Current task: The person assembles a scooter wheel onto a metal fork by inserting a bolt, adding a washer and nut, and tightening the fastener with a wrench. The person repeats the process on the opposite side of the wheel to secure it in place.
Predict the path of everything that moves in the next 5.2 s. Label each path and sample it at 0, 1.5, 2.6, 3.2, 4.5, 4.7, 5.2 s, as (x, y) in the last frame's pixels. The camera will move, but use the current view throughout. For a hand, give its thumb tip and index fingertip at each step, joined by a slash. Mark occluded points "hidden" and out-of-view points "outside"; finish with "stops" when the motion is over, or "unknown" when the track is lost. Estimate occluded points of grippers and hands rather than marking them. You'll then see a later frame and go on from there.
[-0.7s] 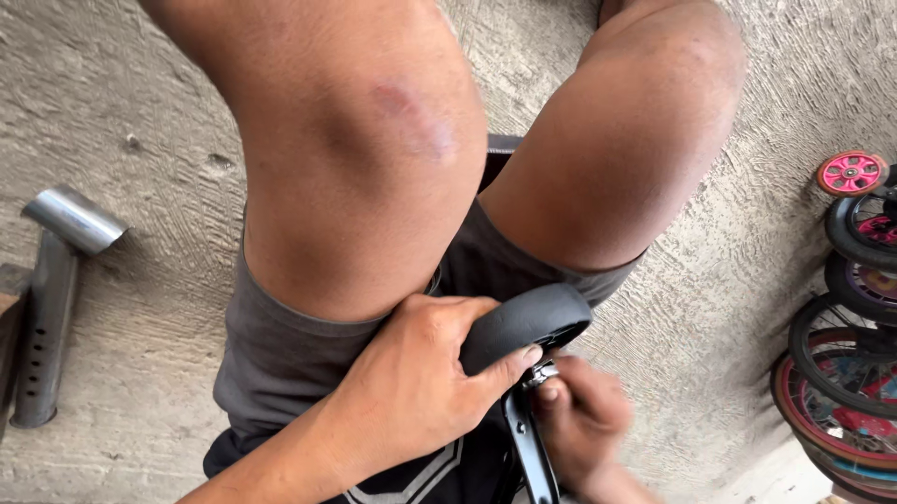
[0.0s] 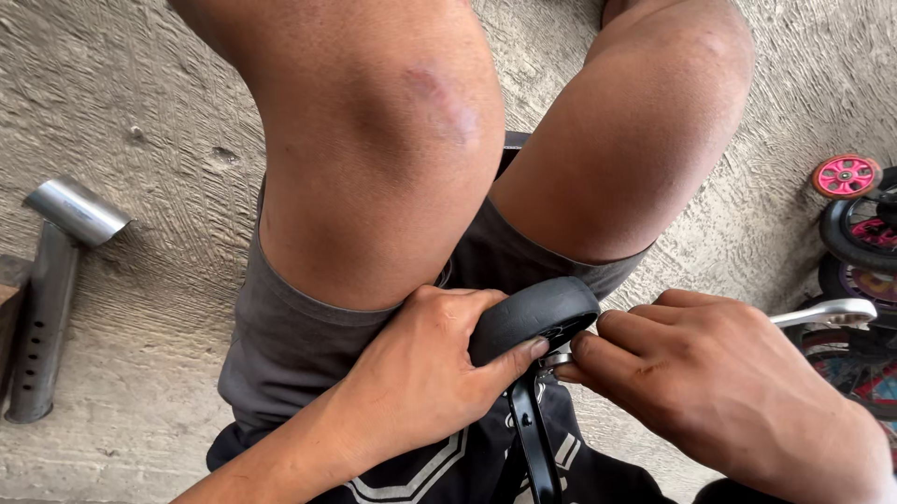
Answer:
silver wrench: (708, 333) (707, 337) (729, 351) (561, 373) (739, 340) (645, 353) (593, 381)
left hand: (540, 350)/(514, 344) (542, 345)/(521, 333) (547, 349)/(520, 340) (549, 351)/(527, 337) (551, 347)/(532, 329) stops
right hand: (590, 387)/(603, 365) (591, 394)/(611, 373) (618, 409)/(590, 352) (557, 376)/(549, 366) (642, 390)/(614, 343) (584, 378)/(595, 351) (588, 385)/(589, 377)

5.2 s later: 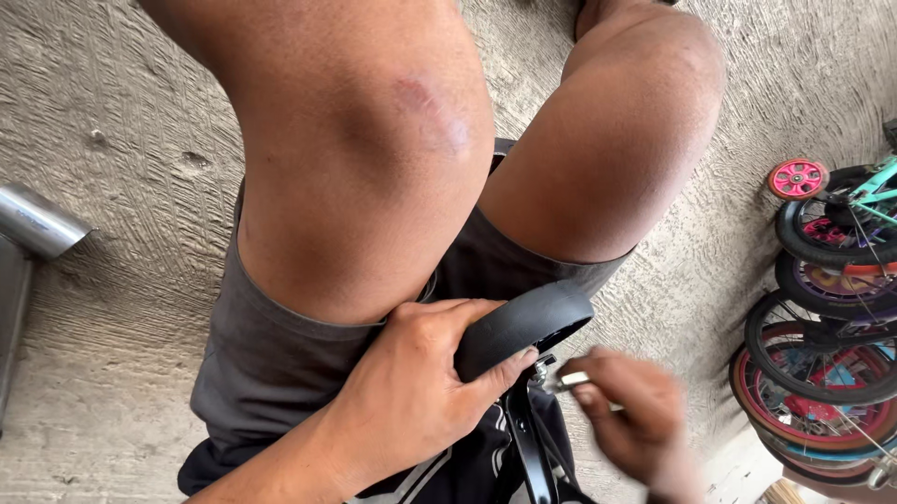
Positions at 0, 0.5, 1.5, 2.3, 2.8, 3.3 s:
silver wrench: (577, 378) (731, 361) (669, 379) (647, 356) (637, 369) (738, 333)
left hand: (531, 355)/(521, 325) (535, 346)/(505, 305) (529, 355)/(520, 316) (528, 361)/(514, 300) (533, 361)/(528, 316) (536, 351)/(525, 309)
right hand: (573, 382)/(573, 374) (596, 389)/(589, 334) (584, 394)/(600, 376) (574, 382)/(595, 372) (586, 391)/(601, 372) (626, 371)/(610, 334)

